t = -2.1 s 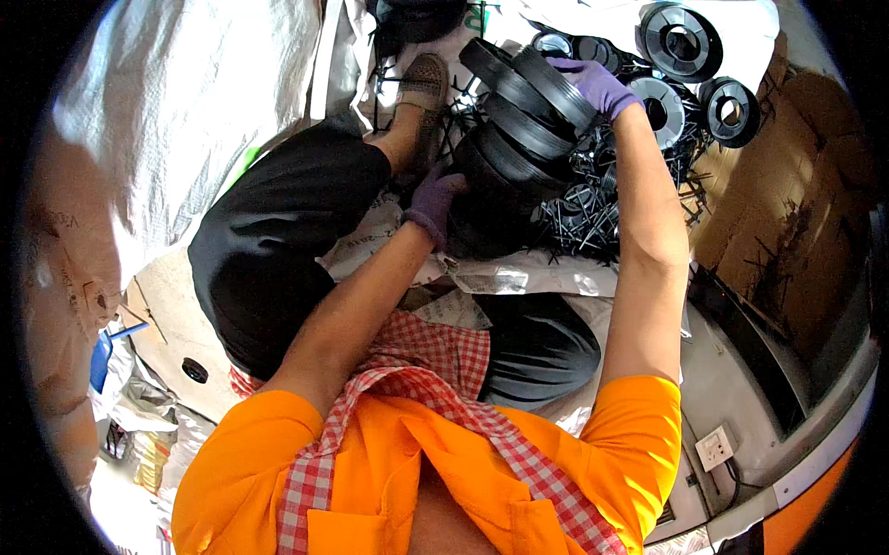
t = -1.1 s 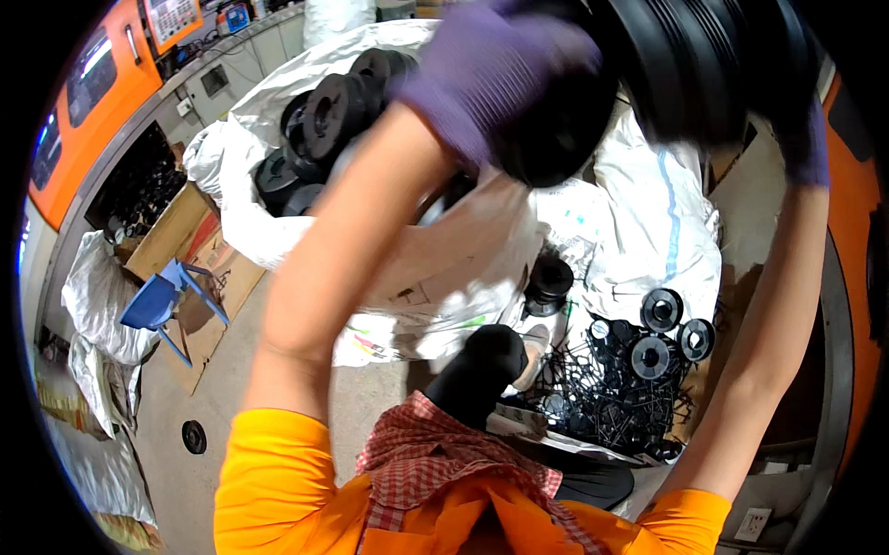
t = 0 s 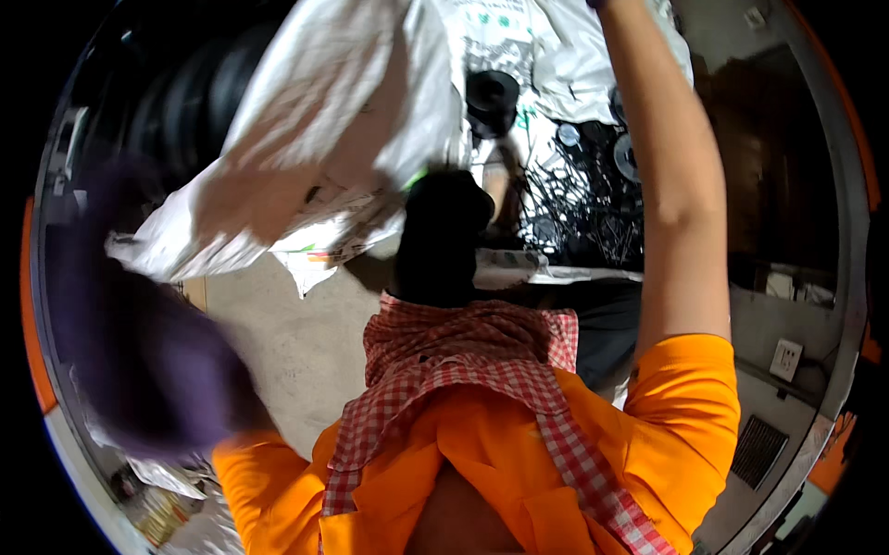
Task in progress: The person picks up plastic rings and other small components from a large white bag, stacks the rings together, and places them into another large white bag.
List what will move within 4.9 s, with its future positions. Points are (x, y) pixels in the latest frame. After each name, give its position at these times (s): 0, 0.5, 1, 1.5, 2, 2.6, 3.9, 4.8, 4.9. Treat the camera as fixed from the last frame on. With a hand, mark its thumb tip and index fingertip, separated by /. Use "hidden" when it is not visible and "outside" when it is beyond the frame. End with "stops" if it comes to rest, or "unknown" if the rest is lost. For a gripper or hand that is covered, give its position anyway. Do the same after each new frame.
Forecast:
black plastic ring: (622, 96) (622, 96) (628, 99) (611, 190) (620, 169) (600, 201) (567, 251) (537, 286) (534, 286)
left hand: (205, 247)/(158, 175) (611, 200)/(606, 185) (612, 241)/(610, 224) (600, 243)/(601, 222) (612, 209)/(609, 195) (602, 222)/(598, 215) (556, 240)/(553, 245) (530, 269)/(540, 263) (529, 269)/(539, 263)
right hand: outside (629, 215)/(635, 209) (618, 134)/(621, 104) (588, 218)/(593, 211) (556, 153)/(559, 144) (590, 246)/(595, 230) (608, 251)/(627, 241) (534, 299)/(524, 287) (534, 301)/(522, 292)

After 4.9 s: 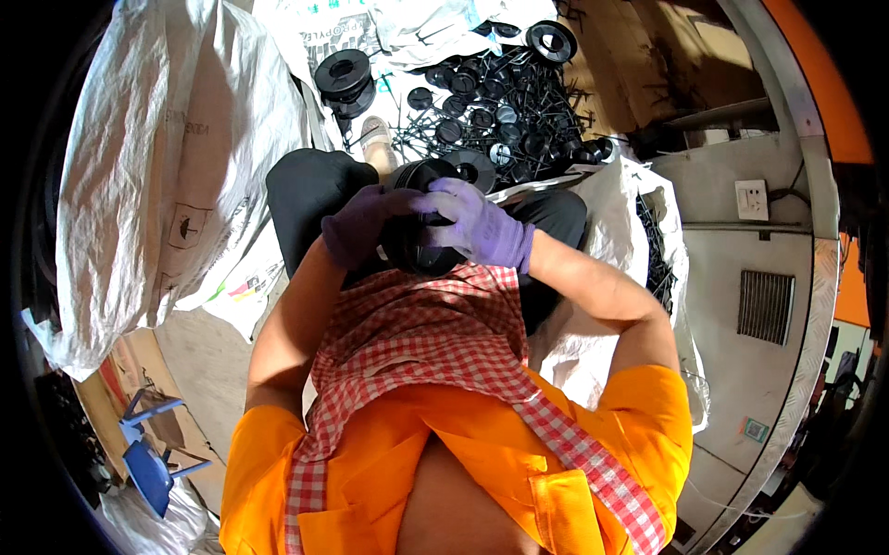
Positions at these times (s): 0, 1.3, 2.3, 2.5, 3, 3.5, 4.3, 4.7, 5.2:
black plastic ring: (421, 216) (394, 166) stops
black plastic ring: (471, 171) (442, 166) (440, 149) (443, 156) (442, 203) (440, 210) (439, 208) (436, 174) (443, 177)
left hand: (413, 203)/(429, 197) (450, 200)/(441, 151) (452, 164)/(450, 148) (455, 174)/(451, 155) (446, 202)/(455, 200) (428, 196)/(445, 191) (427, 182)/(442, 188) (445, 203)/(439, 165) (439, 184)/(450, 170)
right hand: (442, 239)/(420, 231) (446, 163)/(452, 155) (449, 160)/(460, 128) (445, 148)/(470, 115) (465, 238)/(444, 205) (461, 226)/(438, 224) (449, 235)/(435, 218) (445, 207)/(445, 164) (456, 198)/(436, 184)

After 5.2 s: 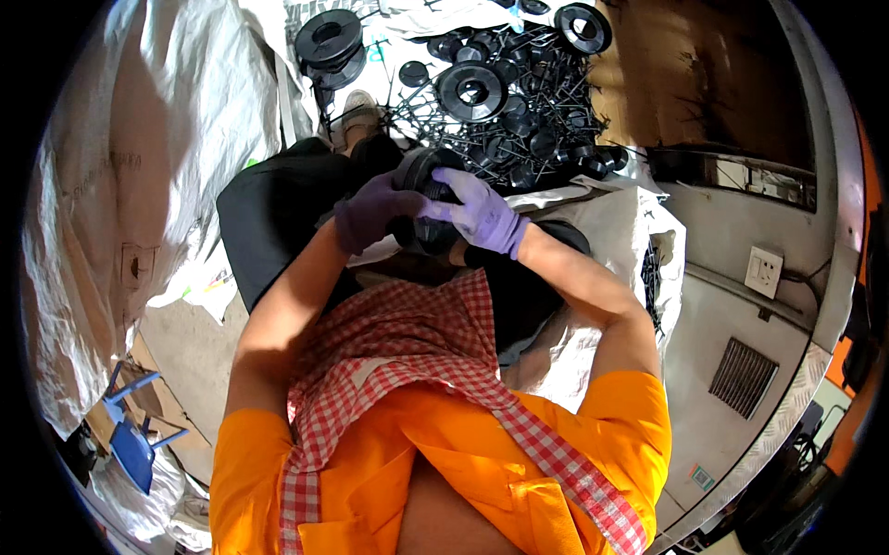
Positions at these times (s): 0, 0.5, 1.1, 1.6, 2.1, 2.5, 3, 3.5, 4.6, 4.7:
black plastic ring: (428, 198) (424, 194) (422, 178) (429, 173) (427, 210) (432, 173) (430, 183) (452, 183) (402, 175) (402, 175)
left hand: (423, 207)/(438, 183) (431, 202)/(437, 171) (437, 200)/(428, 158) (440, 195)/(425, 153) (428, 193)/(437, 181) (442, 208)/(427, 153) (439, 202)/(438, 171) (445, 218)/(444, 161) (335, 70)/(321, 35) (333, 83)/(326, 46)
right hand: (443, 212)/(420, 200) (423, 222)/(429, 182) (425, 214)/(436, 171) (429, 190)/(454, 160) (446, 227)/(426, 209) (438, 181)/(442, 166) (440, 215)/(429, 176) (439, 209)/(429, 179) (525, 130)/(528, 118) (537, 116)/(545, 107)

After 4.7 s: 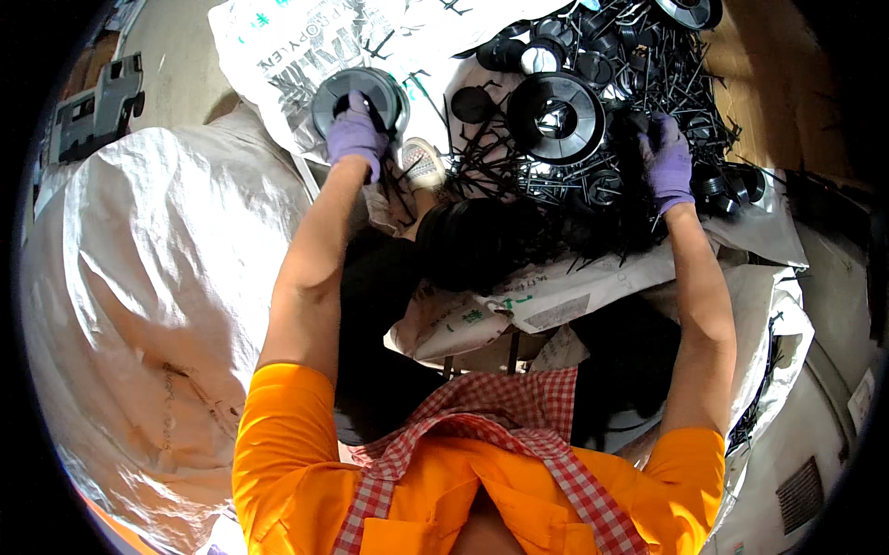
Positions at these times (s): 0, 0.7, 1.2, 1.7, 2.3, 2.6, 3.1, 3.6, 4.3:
black plastic ring: (354, 105) (413, 387) (457, 347) (489, 336) (498, 257) (510, 252) stops
black plastic ring: (392, 114) (392, 114) (392, 114) (392, 114) (392, 114) (392, 114) (406, 103) (498, 305) (459, 412)
small black plastic cap: (645, 135) (486, 278) (508, 292) (525, 303) hidden hidden hidden hidden hidden
small black plastic cap: hidden hidden hidden hidden hidden hidden (642, 135) (478, 298) hidden
left hand: (384, 130)/(360, 88) (462, 356)/(453, 294) (489, 337)/(485, 288) (495, 347)/(500, 297) (493, 277)/(500, 222) (448, 154)/(430, 133) (429, 135)/(404, 86) (473, 348)/(452, 275) (451, 441)/(486, 400)
right hand: (650, 135)/(659, 121) (454, 299)/(451, 260) (486, 315)/(485, 276) (505, 321)/(500, 285) (565, 206)/(571, 218) (653, 173)/(662, 154) (659, 123)/(658, 113) (477, 292)/(479, 253) (477, 406)/(455, 390)

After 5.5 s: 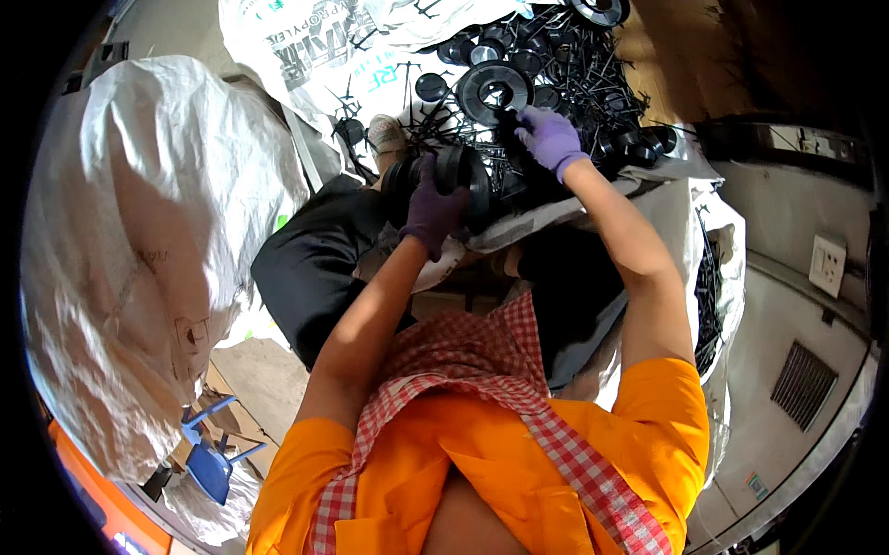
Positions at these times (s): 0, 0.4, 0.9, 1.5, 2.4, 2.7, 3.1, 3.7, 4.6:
black plastic ring: (599, 7) (599, 7) (599, 7) (599, 7) (599, 7) (599, 7) outside (442, 50) (370, 87)
black plastic ring: (495, 93) (498, 89) (486, 141) (438, 172) (507, 243) (488, 177) (494, 183) (490, 172) (490, 172)
left hand: (460, 190)/(441, 158) (465, 143)/(459, 130) (471, 167)/(480, 152) (480, 218)/(454, 160) (505, 281)/(501, 235) (501, 216)/(487, 171) (494, 209)/(464, 182) (448, 96)/(448, 82) (419, 115)/(401, 99)
right hand: (515, 134)/(518, 120) (484, 133)/(485, 109) (635, 140)/(637, 129) (468, 172)/(464, 142) (495, 269)/(486, 243) (592, 160)/(593, 163) (599, 25)/outside (482, 47)/(479, 31) (496, 88)/(489, 58)

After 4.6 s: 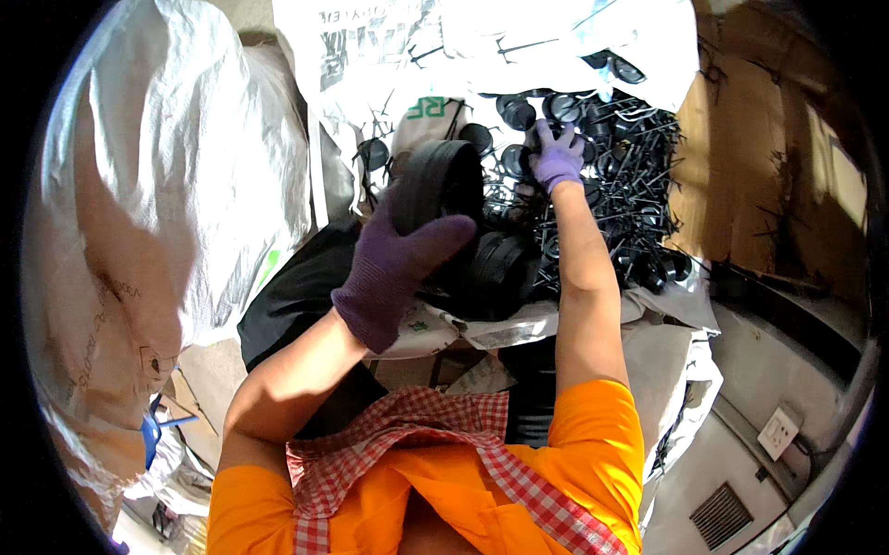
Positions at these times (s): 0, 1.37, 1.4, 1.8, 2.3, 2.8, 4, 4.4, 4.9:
black plastic ring: (438, 201) (479, 374) (478, 377) (515, 317) (530, 274) (533, 265) (533, 265) hidden hidden
black plastic ring: hidden hidden hidden (622, 242) (574, 167) (441, 153) (397, 174) (450, 411) (468, 422)
left hand: (471, 224)/(450, 178) (492, 411)/(492, 354) (488, 407)/(489, 351) (510, 353)/(500, 283) (529, 292)/(500, 228) (410, 152)/(431, 136) (440, 214)/(420, 167) (453, 399)/(491, 352) (473, 431)/(499, 388)
right hand: (535, 156)/(540, 121) (510, 377)/(510, 340) (499, 394)/(523, 333) (572, 325)/(546, 340) (582, 185)/(603, 176) (526, 146)/(537, 128) (485, 164)/(507, 137) (484, 391)/(485, 386) (470, 416)/(485, 385)

